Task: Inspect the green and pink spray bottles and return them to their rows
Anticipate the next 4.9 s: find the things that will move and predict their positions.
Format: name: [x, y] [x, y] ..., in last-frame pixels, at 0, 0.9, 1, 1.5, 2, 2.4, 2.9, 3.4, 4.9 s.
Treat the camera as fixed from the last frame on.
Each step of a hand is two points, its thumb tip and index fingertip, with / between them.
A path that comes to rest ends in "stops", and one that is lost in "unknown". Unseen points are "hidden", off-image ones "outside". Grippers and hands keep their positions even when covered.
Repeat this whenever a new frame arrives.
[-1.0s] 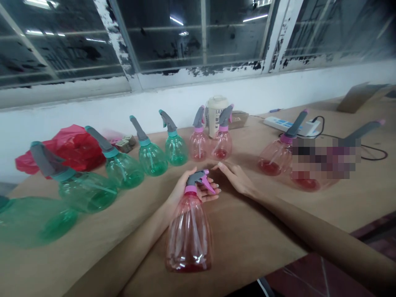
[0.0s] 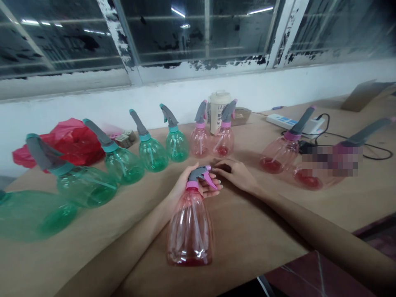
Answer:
pink spray bottle: [191, 218] [194, 216] [194, 216] [197, 221] [197, 218] [190, 205] [184, 213] [226, 190] [250, 140]
left hand: [198, 164]/[213, 175] [198, 165]/[213, 173] [198, 164]/[213, 173] [202, 167]/[211, 175] [198, 165]/[213, 173] [188, 149]/[203, 156] [197, 159]/[213, 160] [210, 204]/[212, 169] [202, 184]/[201, 175]
right hand: [216, 169]/[213, 169] [216, 173]/[213, 168] [216, 173]/[213, 168] [216, 173]/[213, 168] [218, 172]/[213, 168] [212, 199]/[211, 183] [166, 242]/[196, 193] [211, 212]/[227, 177] [288, 146]/[305, 136]

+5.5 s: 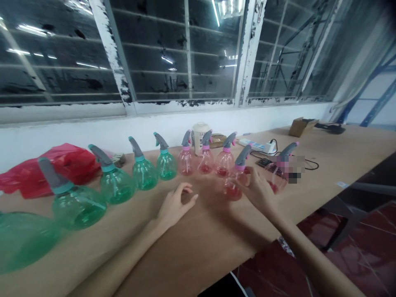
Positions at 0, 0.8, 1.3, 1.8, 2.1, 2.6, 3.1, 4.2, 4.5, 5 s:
pink spray bottle: [237, 177] [184, 210] [168, 239] [167, 246] [163, 246] [165, 243] [163, 245] [166, 250] [164, 247] [163, 246]
left hand: [195, 196]/[192, 188] [191, 185]/[196, 178] [173, 204]/[180, 195] [175, 207]/[184, 198] [172, 191]/[180, 199] [169, 188]/[181, 196] [170, 189]/[181, 197] [173, 192]/[180, 200] [171, 190]/[182, 199] [171, 189]/[184, 198]
right hand: [234, 178]/[242, 171] [197, 200]/[195, 199] [183, 192]/[182, 191] [185, 197]/[181, 189] stops

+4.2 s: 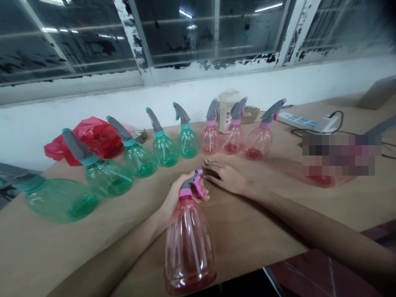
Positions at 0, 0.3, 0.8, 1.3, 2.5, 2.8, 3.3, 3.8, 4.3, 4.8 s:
pink spray bottle: [189, 233] [186, 228] [186, 228] [183, 237] [190, 224] [191, 220] [207, 205] [254, 168] [283, 156] [290, 144]
left hand: [193, 171]/[202, 180] [192, 168]/[204, 180] [191, 168]/[207, 179] [196, 172]/[205, 186] [191, 168]/[202, 177] [190, 167]/[202, 174] [217, 170]/[218, 168] [272, 190]/[261, 160] [303, 163]/[283, 147] [302, 150]/[285, 136]
right hand: [207, 177]/[202, 167] [207, 177]/[202, 167] [207, 177]/[202, 167] [207, 177]/[202, 167] [207, 178]/[202, 167] [210, 174]/[207, 170] [204, 261]/[213, 198] [257, 198]/[262, 177] [349, 180]/[340, 172] [336, 165]/[361, 141]

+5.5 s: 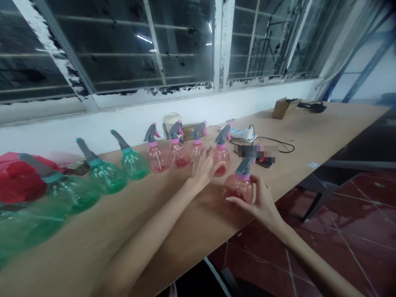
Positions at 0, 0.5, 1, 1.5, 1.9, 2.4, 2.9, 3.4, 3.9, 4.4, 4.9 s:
pink spray bottle: [241, 185] [211, 191] [154, 227] [114, 237] [116, 243] [121, 266] [121, 266] [115, 276] [117, 265] [106, 281] [116, 267]
left hand: [224, 161]/[214, 148] [190, 191]/[193, 178] [159, 218]/[159, 203] [106, 210]/[110, 192] [111, 214]/[121, 200] [126, 212]/[140, 209] [121, 208]/[138, 207] [118, 208]/[126, 211] [111, 204]/[127, 206] [109, 206]/[115, 219] [109, 203]/[126, 205]
right hand: [230, 199]/[244, 177] [199, 213]/[213, 184] [131, 277]/[150, 220] [106, 261]/[116, 220] [147, 198]/[149, 196] [151, 205]/[153, 194] stops

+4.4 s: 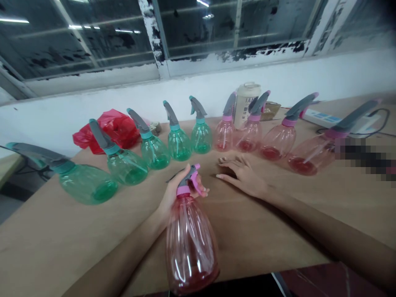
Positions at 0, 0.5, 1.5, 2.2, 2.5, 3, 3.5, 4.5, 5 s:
pink spray bottle: [190, 231] [190, 221] [189, 219] [190, 230] [188, 217] [189, 218] [185, 214] [185, 208] [184, 197]
left hand: [191, 166]/[199, 180] [185, 163]/[200, 169] [183, 161]/[199, 169] [190, 165]/[197, 176] [182, 161]/[197, 168] [183, 161]/[197, 167] [177, 157]/[194, 167] [176, 158]/[190, 162] [169, 160]/[181, 162]
right hand: [219, 177]/[218, 167] [220, 177]/[218, 167] [220, 177]/[219, 167] [220, 177]/[218, 168] [220, 178]/[219, 167] [220, 178]/[218, 167] [220, 178]/[219, 167] [215, 178]/[215, 170] [172, 243]/[186, 190]

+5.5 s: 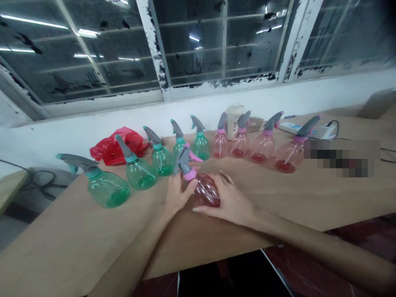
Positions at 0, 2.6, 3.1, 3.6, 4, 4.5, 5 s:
pink spray bottle: [200, 186] [335, 166] stops
green spray bottle: [103, 183] [103, 183] [119, 194] [140, 206] [243, 193] [255, 192] [258, 194]
left hand: [197, 180]/[194, 170] [119, 205]/[103, 203] unknown

